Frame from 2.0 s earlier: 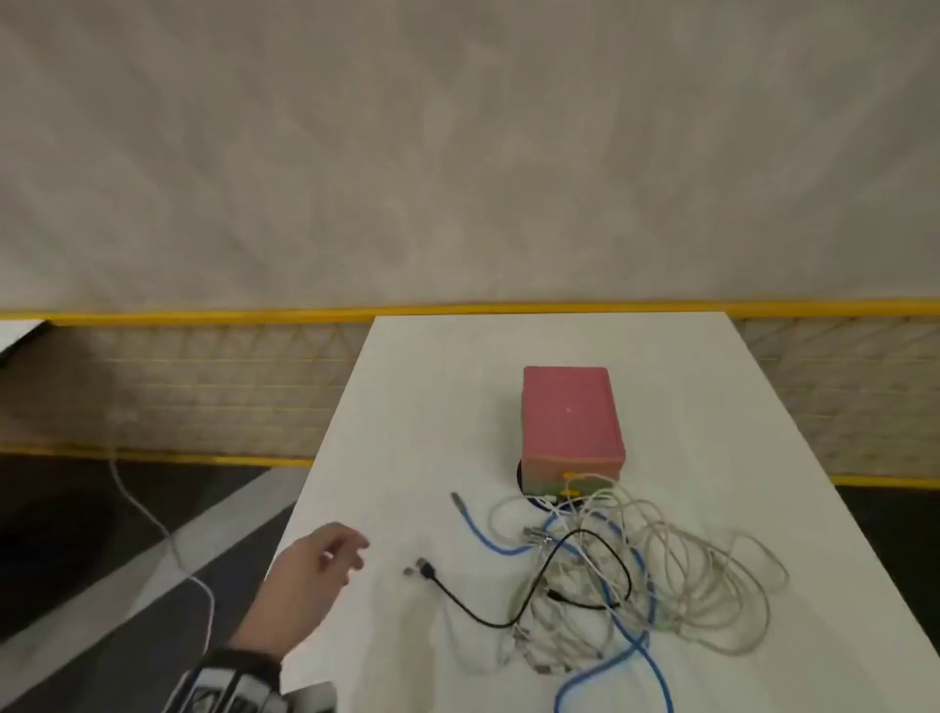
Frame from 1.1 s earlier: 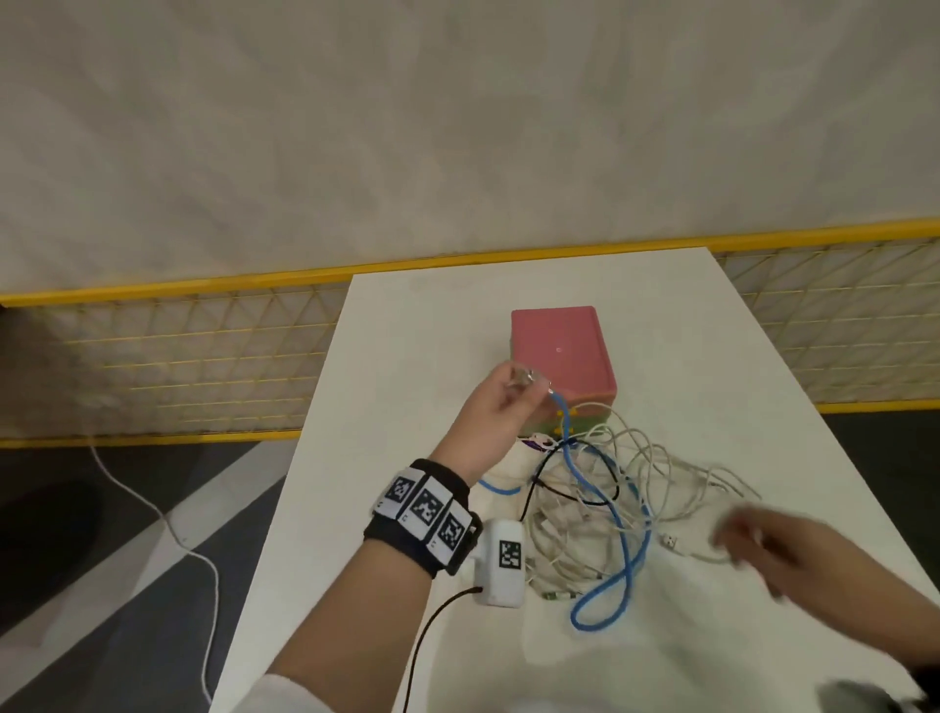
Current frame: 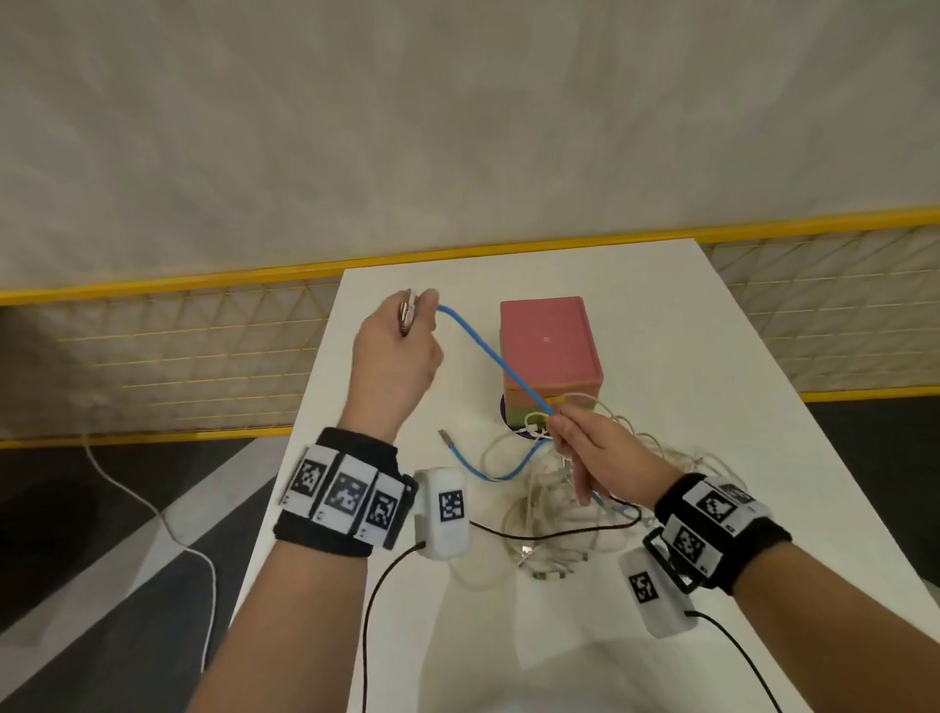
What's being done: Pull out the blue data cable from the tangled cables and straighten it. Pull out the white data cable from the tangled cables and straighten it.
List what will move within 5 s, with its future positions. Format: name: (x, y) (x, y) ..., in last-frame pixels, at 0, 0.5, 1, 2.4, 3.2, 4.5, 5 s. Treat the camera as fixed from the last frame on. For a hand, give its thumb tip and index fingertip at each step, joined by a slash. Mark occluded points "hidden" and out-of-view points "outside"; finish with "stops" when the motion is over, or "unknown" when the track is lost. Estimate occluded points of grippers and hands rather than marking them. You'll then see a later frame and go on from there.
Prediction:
blue data cable: (507, 368) (537, 392) hidden (422, 419) (362, 442) (359, 439) (368, 441)
thin white data cable: hidden hidden hidden hidden (489, 485) (543, 405) (521, 360)
short black data cable: (566, 532) (566, 532) (566, 532) (566, 532) (566, 532) (566, 532) (590, 560)
left hand: (433, 294)/(435, 327) (514, 350)/(509, 378) (575, 416)/(569, 427) (410, 358)/(376, 319) (470, 423)/(470, 414) (547, 386)/(529, 428) (559, 403)/(567, 365)
right hand: (553, 415)/(564, 444) (554, 422)/(552, 444) (563, 426)/(552, 439) (479, 327)/(460, 295) (498, 472)/(500, 473) (553, 400)/(559, 426) (568, 410)/(552, 415)

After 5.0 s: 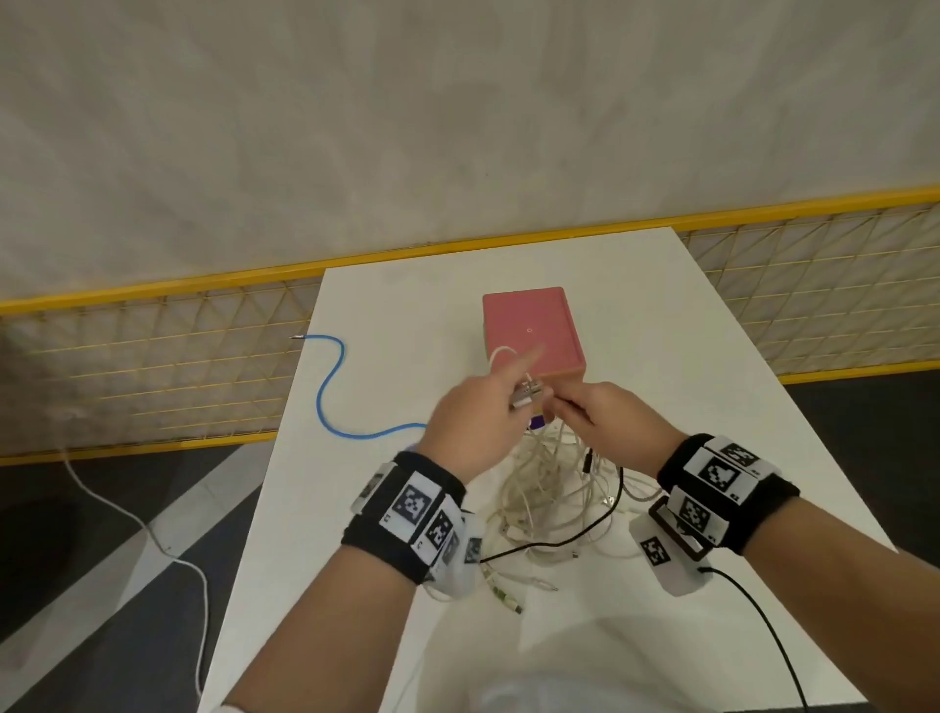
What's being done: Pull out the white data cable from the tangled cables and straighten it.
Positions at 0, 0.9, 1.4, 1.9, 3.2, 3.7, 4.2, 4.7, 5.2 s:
blue data cable: (352, 437) (328, 418) (353, 432) (341, 429) (354, 429) (345, 427) (356, 430) stops
thin white data cable: (502, 350) (495, 344) (554, 380) (528, 355) (542, 349) (521, 326) (574, 357) (575, 362) (557, 360)
short black data cable: (573, 538) (534, 494) (530, 466) (537, 464) (573, 465) (566, 479) (566, 478) (554, 453) (588, 472)
tangle of white cables: (555, 485) (554, 478) (557, 474) (568, 470) (568, 457) (565, 457) (576, 460) (574, 466) (578, 458)
left hand: (542, 390)/(548, 352) (432, 283)/(433, 306) (534, 364)/(520, 375) (465, 319)/(456, 338) (506, 348)/(517, 341) (492, 315)/(500, 315) (569, 353)/(545, 345) (575, 367)/(560, 382) (546, 359)/(552, 368)
right hand: (551, 397)/(535, 403) (576, 416)/(571, 436) (569, 398)/(559, 406) (612, 395)/(609, 409) (604, 349)/(579, 337) (578, 369)/(560, 355) (583, 349)/(574, 360) (583, 380)/(561, 360) (594, 357)/(585, 325)

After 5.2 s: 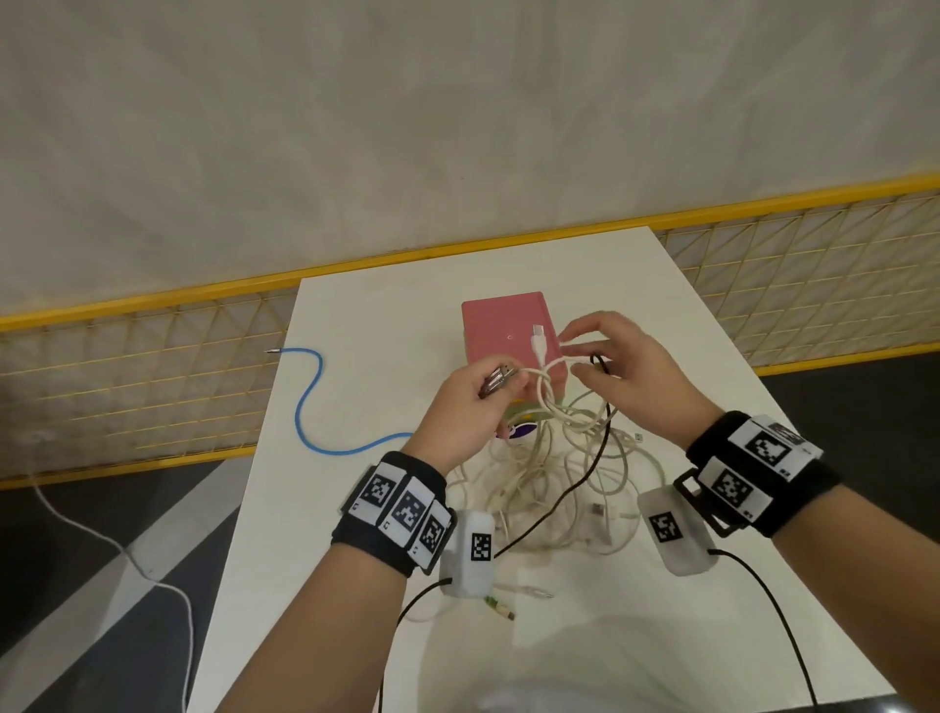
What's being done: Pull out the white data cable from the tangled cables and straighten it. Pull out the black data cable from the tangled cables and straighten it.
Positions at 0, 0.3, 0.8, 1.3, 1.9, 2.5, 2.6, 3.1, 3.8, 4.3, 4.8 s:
blue data cable: (332, 453) (334, 452) (332, 452) (331, 453) (332, 452) (334, 453) (331, 452) (304, 448) (297, 461) (328, 469) (307, 464)
thin white data cable: (536, 372) (538, 361) (513, 345) (492, 355) (500, 330) (431, 362) (425, 351) (514, 357) (438, 363) (445, 382) (449, 367)
short black data cable: (570, 490) (589, 521) (580, 548) (580, 548) (580, 548) (580, 548) (580, 548) (580, 548) (580, 548) (623, 481) (475, 427)
tangle of white cables: (561, 470) (548, 470) (530, 467) (543, 479) (553, 482) (545, 485) (541, 484) (534, 499) stops
left hand: (525, 371)/(532, 380) (522, 354)/(533, 352) (497, 341)/(511, 351) (448, 343)/(461, 360) (464, 346)/(474, 313) (512, 394)/(538, 385) (507, 387)/(534, 373) (496, 346)/(496, 341) (371, 381)/(377, 392) (404, 431)/(405, 450) (370, 381)/(379, 409)
right hand: (574, 367)/(563, 336) (573, 382)/(539, 388) (529, 396)/(538, 374) (573, 391)/(573, 392) (574, 392)/(578, 383) (559, 391)/(559, 380) (570, 386)/(567, 371) (520, 378)/(508, 356) (443, 452)/(447, 456) (454, 556)/(458, 541) (491, 421)/(498, 440)

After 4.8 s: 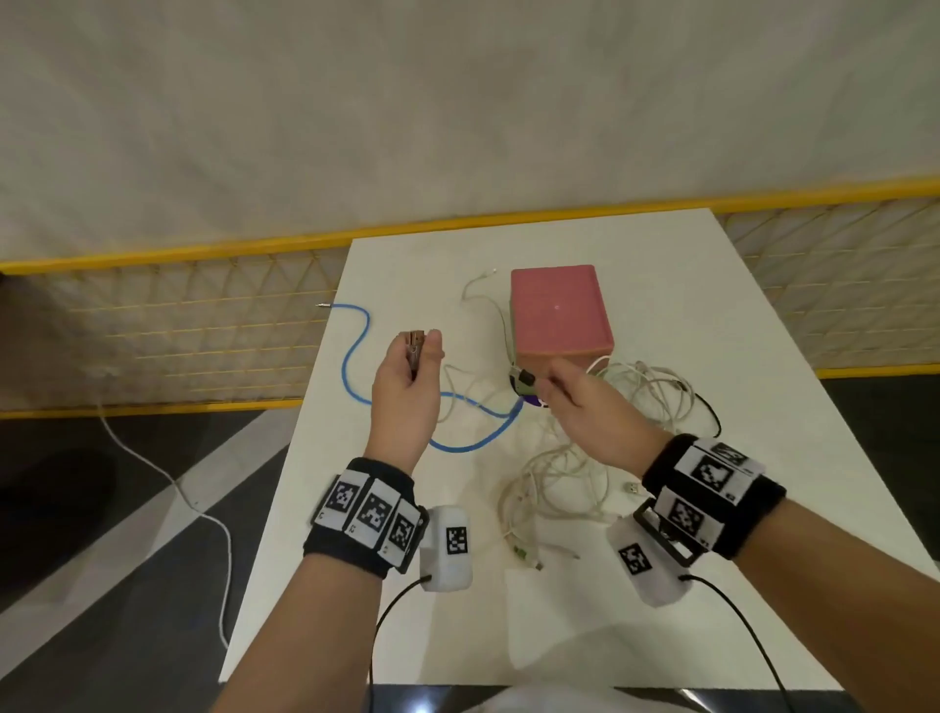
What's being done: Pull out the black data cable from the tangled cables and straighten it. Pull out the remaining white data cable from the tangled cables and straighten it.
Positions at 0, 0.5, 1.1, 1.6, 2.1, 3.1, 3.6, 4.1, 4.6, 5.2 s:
blue data cable: (364, 401) (379, 401) (369, 393) (436, 388) (434, 391) (452, 400) (387, 410) (444, 416) (445, 405) (472, 414)
thin white data cable: (504, 323) (499, 339) (473, 284) (484, 333) (470, 335) (476, 351) (466, 308) (493, 332) (502, 323) (494, 345)
short black data cable: (529, 379) (517, 338) (556, 318) (466, 251) (387, 322) (398, 361) (407, 362) (443, 380) (458, 360) (474, 353)
long white data cable: hidden hidden hidden hidden (501, 515) (487, 479) (517, 408) (504, 386) (512, 311) (531, 306)
left hand: (428, 330)/(433, 358) (478, 276)/(490, 306) (567, 332)/(553, 352) (418, 297)/(418, 318) (409, 347)/(406, 367) (433, 369)/(412, 415) (512, 339)/(500, 371) (441, 274)/(430, 301) (446, 247)/(452, 282) (507, 276)/(490, 301)
right hand: (538, 380)/(544, 400) (539, 361)/(540, 383) (568, 318)/(574, 340) (557, 274)/(548, 278) (498, 489)/(491, 504) (492, 465)/(489, 466) (503, 373)/(512, 354) (563, 392)/(571, 416) (588, 370)/(599, 398) (598, 361)/(602, 378)

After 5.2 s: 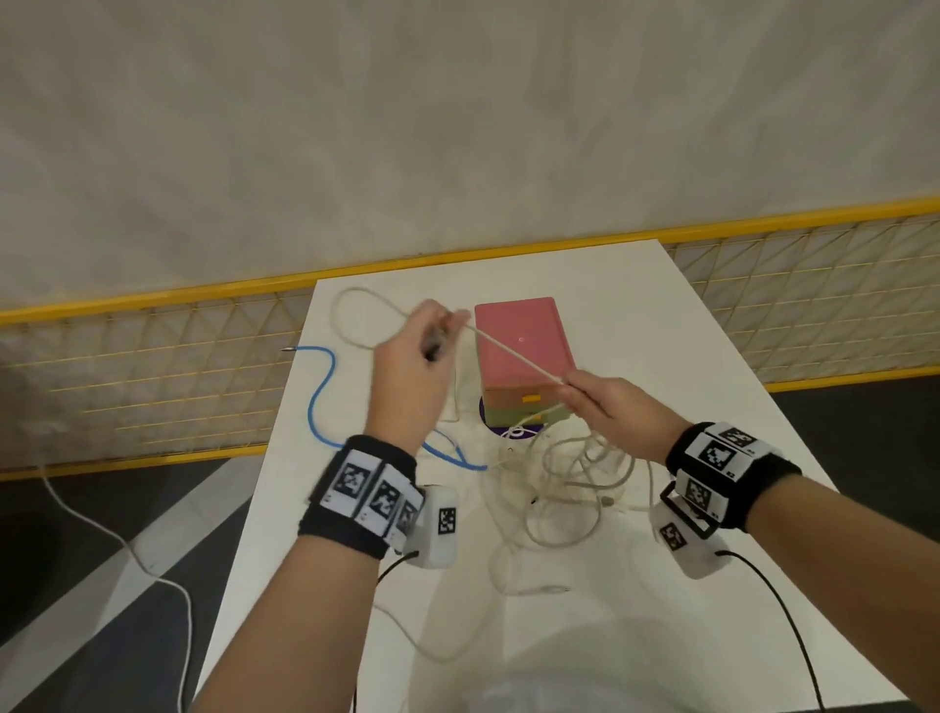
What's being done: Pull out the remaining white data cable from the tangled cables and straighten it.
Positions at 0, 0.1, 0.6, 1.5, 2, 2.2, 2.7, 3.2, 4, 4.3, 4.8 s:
blue data cable: (438, 453) (429, 448) (381, 439) (437, 450) (382, 437) (357, 446) (373, 441) (430, 424) (392, 431) (370, 441) (371, 439)
thin white data cable: (457, 382) (451, 367) (444, 339) (457, 317) (444, 335) (441, 328) (438, 337) (440, 360) (417, 345) (408, 361) (411, 361)
short black data cable: (431, 395) (434, 394) (432, 370) (455, 391) (452, 367) (434, 352) (438, 362) (438, 391) (387, 425) (369, 448) (369, 450)
long white data cable: (492, 341) (470, 336) (562, 385) (506, 372) (559, 394) (554, 367) (542, 370) (483, 367) (377, 427) (368, 461) (364, 468)
long white data cable: (448, 657) (448, 657) (448, 657) (448, 657) (448, 657) (448, 657) (448, 657) (448, 657) (448, 657) (403, 635) (406, 530)
tangle of white cables: (573, 478) (570, 477) (574, 472) (579, 481) (580, 478) (584, 473) (577, 472) (555, 476) (552, 461) stops
left hand: (465, 314)/(450, 338) (430, 307)/(417, 328) (549, 368)/(540, 401) (434, 305)/(441, 341) (557, 404)/(541, 411) (503, 364)/(512, 359) (518, 386)/(516, 375) (415, 356)/(404, 367) (320, 410)/(332, 408) (309, 462)/(311, 458) (302, 454)/(302, 451)
right hand: (561, 391)/(566, 408) (576, 392)/(580, 412) (571, 375)/(560, 384) (592, 402)/(609, 428) (571, 390)/(546, 396) (594, 394)/(599, 411) (566, 374)/(570, 388) (553, 398)/(544, 401) (386, 524)/(405, 524) (358, 610)/(367, 578) (404, 520)/(396, 521)

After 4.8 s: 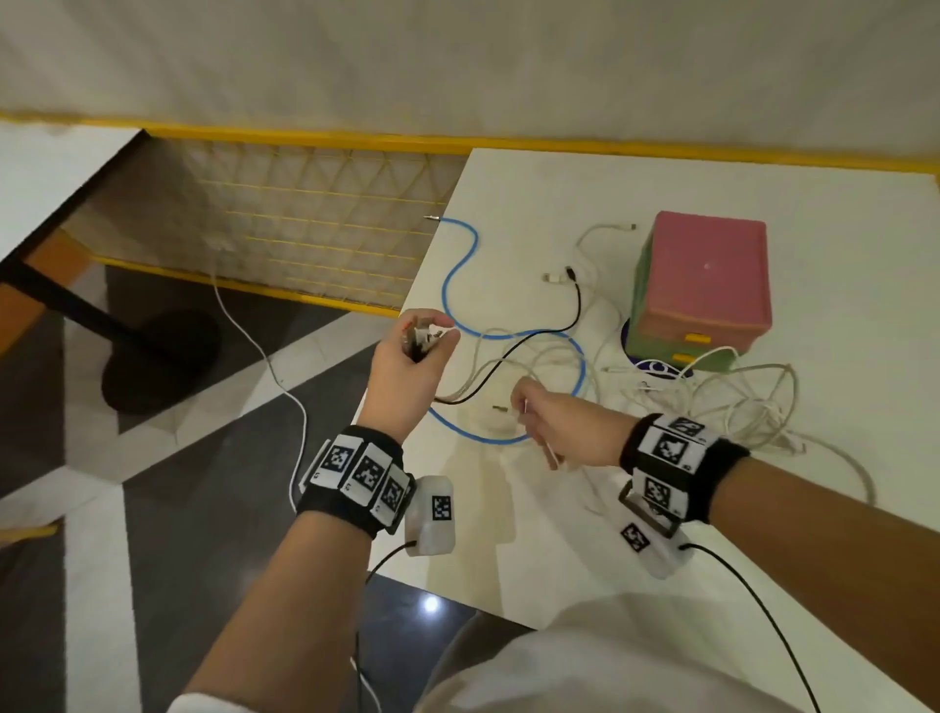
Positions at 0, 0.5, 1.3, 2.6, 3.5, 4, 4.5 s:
blue data cable: (521, 334) (568, 400) (598, 340) (498, 328) (475, 302) (495, 321) (570, 328)
thin white data cable: (589, 260) (623, 256) (635, 256) (631, 221) (651, 211) (622, 221) (623, 243)
short black data cable: (517, 344) (594, 307) (599, 309) (581, 253) (571, 259) (565, 262) (586, 297)
long white data cable: (507, 360) (582, 371) (579, 360) (615, 397) (610, 396) (620, 389) (588, 393)
long white data cable: (536, 434) (578, 339) (673, 328) (696, 294) (694, 267) (692, 270) (632, 259)
left hand: (451, 329)/(451, 326) (555, 220)/(574, 269) (630, 230)/(611, 256) (687, 287)/(704, 256) (657, 229)/(657, 203) (700, 271)/(697, 253) (575, 191)/(553, 221)
right hand: (528, 422)/(520, 420) (606, 337)/(599, 369) (724, 320)/(713, 347) (724, 302)/(713, 330) (731, 287)/(725, 310) (700, 285)/(692, 312) (710, 307)/(696, 320)

